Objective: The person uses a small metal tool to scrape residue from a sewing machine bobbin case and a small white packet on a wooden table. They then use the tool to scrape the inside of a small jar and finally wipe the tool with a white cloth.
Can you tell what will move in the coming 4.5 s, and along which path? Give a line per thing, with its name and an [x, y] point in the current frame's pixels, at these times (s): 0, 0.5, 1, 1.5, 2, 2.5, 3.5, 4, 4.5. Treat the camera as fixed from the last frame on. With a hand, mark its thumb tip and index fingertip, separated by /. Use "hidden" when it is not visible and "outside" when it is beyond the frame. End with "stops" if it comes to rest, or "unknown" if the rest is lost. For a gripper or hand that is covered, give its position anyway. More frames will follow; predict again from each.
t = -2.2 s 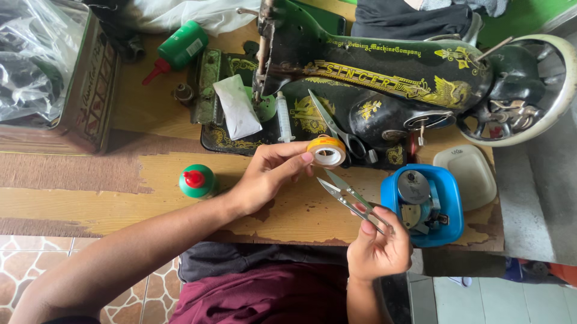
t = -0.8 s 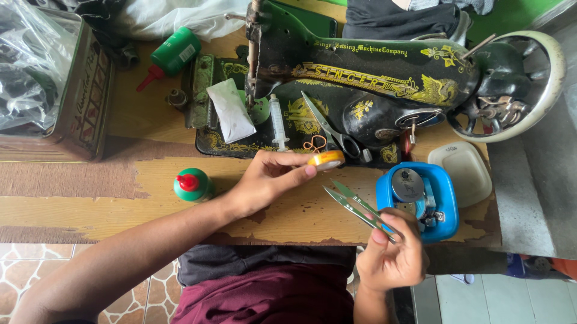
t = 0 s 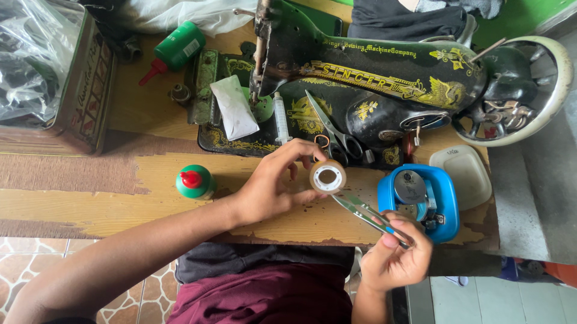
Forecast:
small yellow tape roll: [327, 177] [328, 183] [329, 185] [331, 187] [331, 189] [333, 196] [334, 203] [335, 210] [338, 215]
metal thread snips: [370, 217] [353, 221] [353, 211] [356, 210] [358, 213] [362, 218] [373, 218] [384, 223] [391, 227]
left hand: [318, 198]/[322, 160] [320, 201]/[311, 169] [324, 202]/[313, 172] [317, 203]/[328, 168] [318, 206]/[327, 173] [322, 215]/[336, 180] [321, 221]/[343, 187] [318, 228]/[345, 194] [322, 233]/[352, 200]
right hand: [389, 234]/[401, 221] [366, 233]/[380, 222] [369, 235]/[386, 222] [371, 223]/[380, 215] [373, 228]/[384, 218] [361, 225]/[382, 214] [372, 222]/[383, 212] [383, 226]/[391, 214] [389, 235]/[400, 219]

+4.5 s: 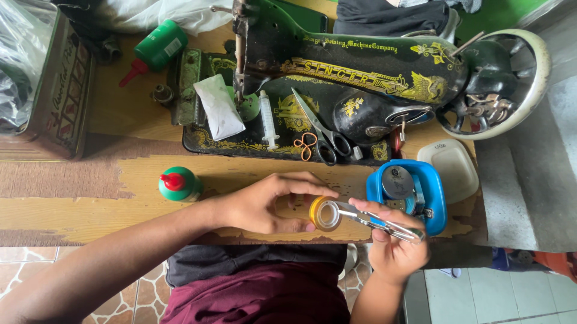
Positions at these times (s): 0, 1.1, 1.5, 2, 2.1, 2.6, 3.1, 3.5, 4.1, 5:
small yellow tape roll: [325, 213] [323, 222] [318, 206] [313, 191] [315, 190] [306, 180] [272, 200] [278, 204] [286, 207] [285, 202]
metal thread snips: [379, 223] [371, 232] [367, 234] [343, 217] [341, 219] [326, 203] [318, 202] [324, 212] [319, 223] [307, 209]
left hand: [310, 232]/[339, 198] [309, 240]/[339, 210] [306, 218]/[336, 190] [304, 198]/[328, 180] [304, 197]/[327, 178] [303, 197]/[313, 160] [274, 222]/[260, 180] [275, 227]/[265, 190] [279, 229]/[275, 192] [278, 225]/[272, 186]
right hand: [376, 231]/[388, 215] [364, 240]/[373, 218] [346, 236]/[374, 221] [334, 221]/[355, 208] [330, 220]/[351, 207] [314, 202]/[326, 184] [309, 207]/[316, 188] [313, 211]/[322, 192] [301, 218]/[309, 193] [297, 216]/[309, 196]

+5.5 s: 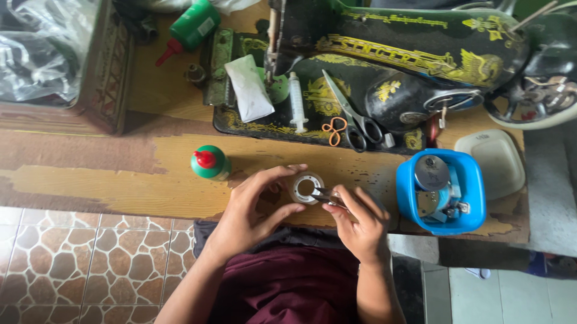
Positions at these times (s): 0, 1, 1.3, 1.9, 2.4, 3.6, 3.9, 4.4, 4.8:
small yellow tape roll: [307, 187] [294, 185] [290, 185] [297, 181] [288, 185] [283, 187] [286, 190] [297, 197] [293, 195]
metal thread snips: [332, 199] [336, 202] [329, 203] [331, 195] [332, 175] [325, 164] [325, 164] [334, 167] [334, 167]
left hand: [300, 210]/[293, 170] [285, 200]/[285, 180] [281, 192]/[280, 183] [294, 200]/[288, 179] [296, 205]/[273, 155] [289, 209]/[286, 162] [289, 215]/[287, 162] [292, 207]/[284, 198] [289, 200]/[274, 205]
right hand: [326, 202]/[337, 184] [325, 200]/[333, 185] [318, 204]/[325, 188] [323, 200]/[332, 181] [328, 184]/[334, 164] [330, 177]/[329, 160] [332, 178]/[328, 159] [306, 199]/[313, 189] [293, 211]/[307, 178]

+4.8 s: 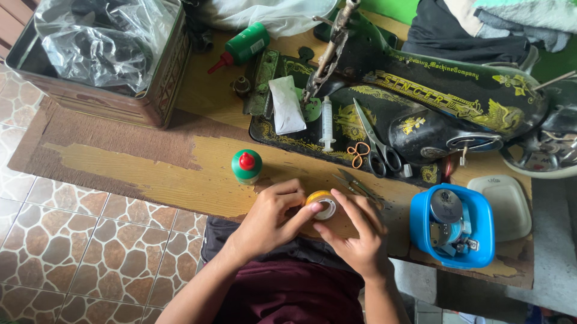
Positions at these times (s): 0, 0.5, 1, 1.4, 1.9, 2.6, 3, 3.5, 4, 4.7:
small yellow tape roll: [321, 205] [317, 205] [323, 208] [328, 193] [341, 180] [324, 174] stops
left hand: [317, 209]/[300, 213] [313, 202]/[303, 206] [323, 220]/[307, 211] [322, 210]/[320, 176] [320, 205]/[317, 177] [322, 203]/[316, 172] [325, 200]/[320, 173] [346, 204]/[349, 179] [420, 228]/[414, 218] [444, 244]/[472, 212]
right hand: [317, 221]/[336, 191] [326, 219]/[339, 200] [324, 223]/[339, 194] [327, 213]/[341, 179] [337, 197]/[353, 169] [322, 193]/[336, 167] [323, 192]/[338, 163] [371, 215]/[383, 197] [442, 229]/[457, 231] [466, 226]/[519, 199]

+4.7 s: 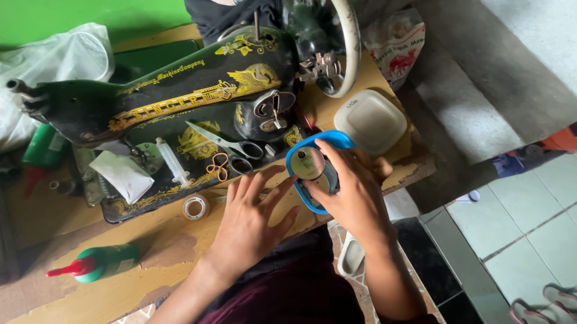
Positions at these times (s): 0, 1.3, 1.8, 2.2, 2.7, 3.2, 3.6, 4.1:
metal thread snips: [233, 193] [233, 193] [233, 193] [237, 196] [245, 196] [246, 201] [242, 205] [244, 208]
round metal disc part with a hole: [307, 163] [230, 223] [203, 220] [199, 223] [200, 223] [196, 222] [197, 224] [199, 226]
left hand: [297, 210]/[295, 172] [196, 253]/[188, 223] [175, 249]/[163, 230] [159, 247]/[155, 228] [161, 248]/[159, 229] [159, 247]/[150, 229] [155, 250]/[149, 230] [159, 248]/[146, 233]
right hand: [306, 183]/[321, 138] [215, 251]/[213, 218] [202, 240]/[195, 213] [223, 213]/[226, 194] [228, 210]/[230, 195] [224, 212]/[227, 206] [225, 221]/[223, 214] [226, 224]/[225, 220]

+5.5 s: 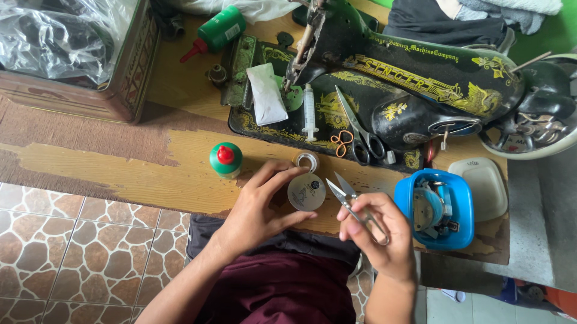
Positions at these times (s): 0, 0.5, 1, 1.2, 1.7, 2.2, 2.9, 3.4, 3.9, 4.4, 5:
metal thread snips: [357, 208] [353, 202] [368, 197] [363, 202] [352, 217] [350, 217] [354, 223] [349, 227] [362, 229] [366, 230] [373, 231]
round metal disc part with a hole: [307, 192] [307, 193] [310, 194] [310, 195] [310, 200] [310, 202] [311, 203] [311, 205] [312, 206] [313, 210] [313, 213]
left hand: [311, 219]/[303, 169] [311, 219]/[307, 171] [310, 220]/[311, 171] [310, 221]/[310, 172] [308, 225]/[312, 178] [309, 228]/[311, 178] [308, 230]/[312, 180] [307, 231]/[314, 183] [309, 234]/[315, 184] [310, 237]/[315, 187] [310, 243]/[314, 190]
right hand: [351, 223]/[354, 206] [349, 207]/[357, 192] [370, 200]/[368, 187] [362, 203]/[364, 192] [344, 209]/[348, 201] [343, 210]/[348, 204] [344, 212]/[350, 205] [343, 216]/[347, 210] [355, 220]/[360, 211] [359, 223]/[365, 213] [368, 229]/[379, 219]

